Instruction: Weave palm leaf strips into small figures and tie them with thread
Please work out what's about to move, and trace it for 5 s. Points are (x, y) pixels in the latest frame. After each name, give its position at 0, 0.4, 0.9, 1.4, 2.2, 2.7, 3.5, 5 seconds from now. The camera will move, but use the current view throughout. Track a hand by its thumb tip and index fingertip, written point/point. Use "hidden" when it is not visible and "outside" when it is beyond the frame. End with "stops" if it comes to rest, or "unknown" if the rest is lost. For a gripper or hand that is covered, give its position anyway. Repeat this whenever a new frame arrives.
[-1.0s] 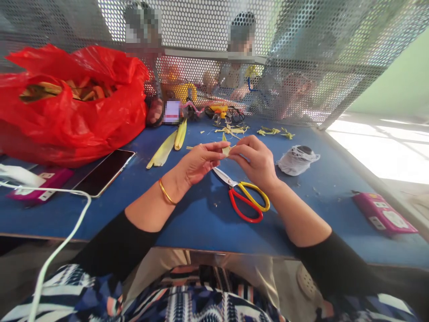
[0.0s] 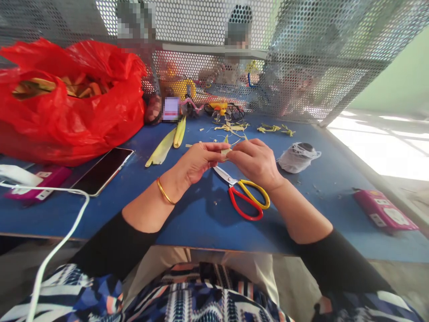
right hand: (230, 156)/(225, 159) (224, 152)/(231, 155) (228, 154)/(234, 155) (228, 149)/(237, 145) (229, 152)/(226, 156) (228, 154)/(230, 156) (229, 151)/(235, 153) (230, 150)/(232, 154)

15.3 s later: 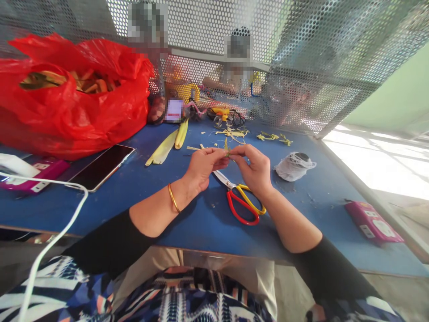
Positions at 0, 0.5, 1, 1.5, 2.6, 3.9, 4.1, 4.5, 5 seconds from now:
scissors with red and yellow handles: (239, 194) (239, 194) (239, 194) (239, 194) (239, 194) (256, 185) (256, 186) (257, 189) (258, 191)
right hand: (233, 155)/(229, 158) (233, 153)/(237, 153) (233, 154)/(234, 157) (231, 157)/(230, 161) (240, 151)/(242, 150) (244, 196)/(249, 178) (246, 194)/(248, 178) (249, 193)/(248, 181) (253, 196)/(251, 185)

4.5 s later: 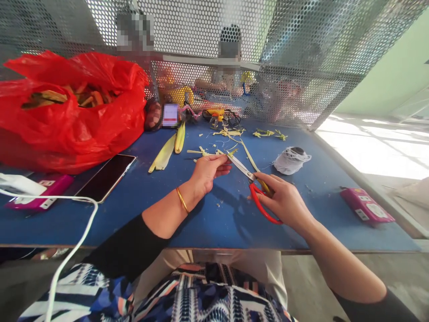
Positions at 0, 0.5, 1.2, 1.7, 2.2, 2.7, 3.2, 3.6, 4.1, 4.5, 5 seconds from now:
folded green palm leaf piece: (229, 155) (230, 157) (231, 158) (234, 161) (237, 171) (240, 171) (238, 172) (236, 166) (234, 160) stops
scissors with red and yellow handles: (258, 185) (260, 187) (252, 202) (252, 202) (252, 202) (252, 202) (252, 202) (252, 198) (266, 196) (263, 196) (263, 193)
left hand: (227, 157)/(230, 158) (228, 154)/(228, 157) (231, 154)/(228, 157) (237, 152)/(233, 164) (244, 174)/(238, 175) (246, 170)/(241, 179) (241, 170)/(236, 173) (235, 165)/(234, 167) (231, 162)/(234, 162) stops
right hand: (251, 190)/(249, 178) (255, 193)/(252, 182) (228, 162)/(232, 164) (237, 163)/(238, 167) (239, 170)/(240, 175) (241, 171)/(243, 178) (244, 183)/(245, 183) (261, 209)/(250, 185) (253, 203)/(255, 187) (250, 201)/(248, 188) (252, 195)/(252, 187)

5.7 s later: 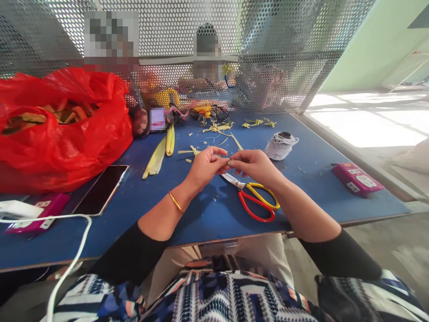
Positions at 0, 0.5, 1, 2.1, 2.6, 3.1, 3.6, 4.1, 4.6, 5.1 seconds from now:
folded green palm leaf piece: (227, 159) (229, 159) (228, 164) (225, 162) (229, 165) (230, 166) (231, 170) (232, 170) (222, 160) (215, 158)
white thread spool: (280, 146) (280, 146) (280, 146) (280, 146) (280, 146) (280, 146) (267, 149) (260, 150) (268, 149) (285, 148)
left hand: (230, 159)/(226, 156) (229, 149)/(226, 161) (230, 162)/(225, 164) (223, 158)/(223, 162) (228, 163)/(228, 166) (229, 163)/(229, 167) (231, 166)/(233, 169) (231, 168)/(233, 171) (220, 160)/(221, 162) (212, 157)/(213, 157)
right hand: (226, 162)/(228, 166) (231, 159)/(234, 163) (225, 163)/(230, 167) (259, 158)/(255, 161) (254, 158)/(250, 158) (257, 152)/(253, 154) (244, 172)/(241, 176) (236, 183)/(237, 182) (269, 151)/(268, 139) (277, 148)/(281, 133)

